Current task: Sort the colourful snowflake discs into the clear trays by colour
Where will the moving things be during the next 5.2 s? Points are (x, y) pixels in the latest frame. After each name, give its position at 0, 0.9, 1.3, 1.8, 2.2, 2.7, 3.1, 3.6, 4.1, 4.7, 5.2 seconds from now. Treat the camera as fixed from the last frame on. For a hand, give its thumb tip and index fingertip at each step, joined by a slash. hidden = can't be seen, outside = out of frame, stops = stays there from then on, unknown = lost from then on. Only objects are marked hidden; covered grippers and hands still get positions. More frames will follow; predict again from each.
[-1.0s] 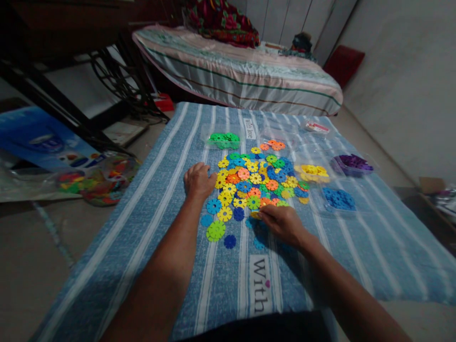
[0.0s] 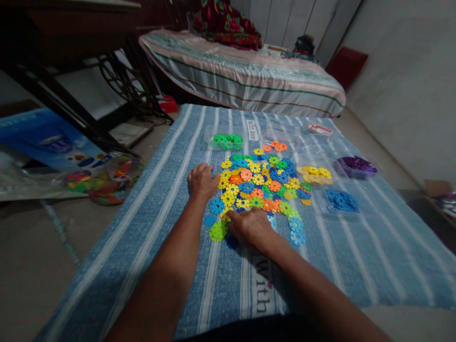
yellow snowflake disc: (226, 216) (248, 209) hidden hidden hidden hidden hidden hidden hidden hidden hidden
orange snowflake disc: hidden hidden (268, 205) (258, 214) (256, 226) stops
right hand: (233, 223)/(233, 222) (258, 211)/(259, 217) (314, 179)/(313, 181) (257, 220)/(260, 214) (267, 213)/(270, 212) (270, 208)/(274, 212) (281, 203)/(281, 211) (328, 169)/(327, 168) (249, 210)/(245, 211) (242, 205)/(244, 202) (241, 208)/(243, 197)

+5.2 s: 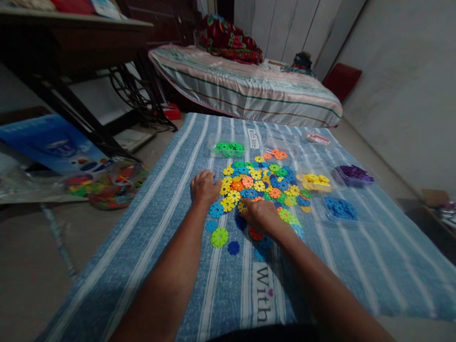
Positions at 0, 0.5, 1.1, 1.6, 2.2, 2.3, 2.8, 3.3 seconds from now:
yellow snowflake disc: (242, 207) (243, 203) (280, 187) hidden hidden hidden hidden hidden
large lime green snowflake disc: (219, 237) (219, 237) (219, 237) (219, 237) (215, 244) (217, 251) (222, 252) (226, 254)
right hand: (242, 214)/(244, 203) (244, 207)/(247, 209) (286, 187)/(285, 194) (263, 207)/(263, 214) (213, 243)/(216, 241) (213, 240)/(217, 238) (208, 244)/(212, 243) (224, 214)/(224, 208)

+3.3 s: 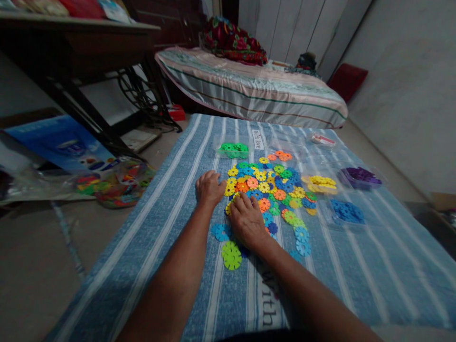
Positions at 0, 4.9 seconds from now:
left hand: (223, 181)/(222, 177) (234, 199)/(246, 207)
right hand: (229, 214)/(229, 208) (293, 205)/(289, 202)

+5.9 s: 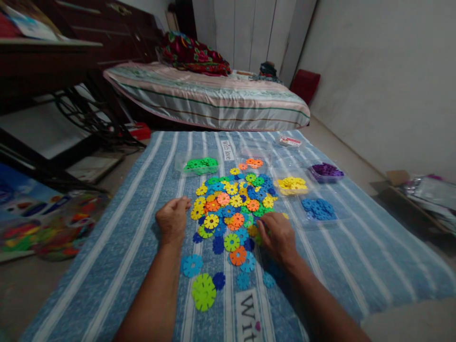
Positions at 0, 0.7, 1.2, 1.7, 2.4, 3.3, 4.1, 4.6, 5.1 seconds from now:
yellow snowflake disc: (269, 201) (268, 199) (292, 185) hidden hidden hidden hidden hidden hidden
small yellow snowflake disc: hidden hidden hidden hidden (275, 220) (284, 220) (276, 218) (278, 187) hidden
small yellow snowflake disc: (253, 231) (253, 231) (253, 231) (253, 231) (253, 231) (253, 231) (253, 231) (253, 231) (271, 214)
right hand: (261, 221)/(259, 225) (267, 207)/(268, 212) (288, 182)/(284, 182) (265, 227)/(263, 225) (276, 221)/(275, 221) (296, 183)/(292, 185) (284, 224)/(278, 225) (283, 192)/(278, 193) (239, 247)/(240, 246)

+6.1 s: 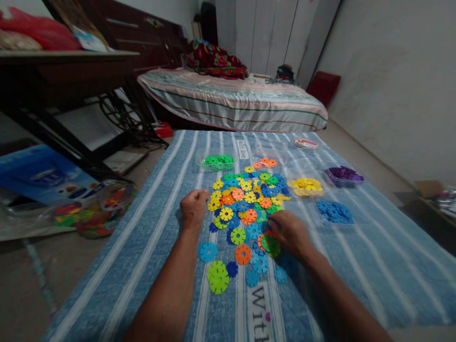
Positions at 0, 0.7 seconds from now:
right hand: (272, 221)/(270, 223) (266, 228)/(261, 230)

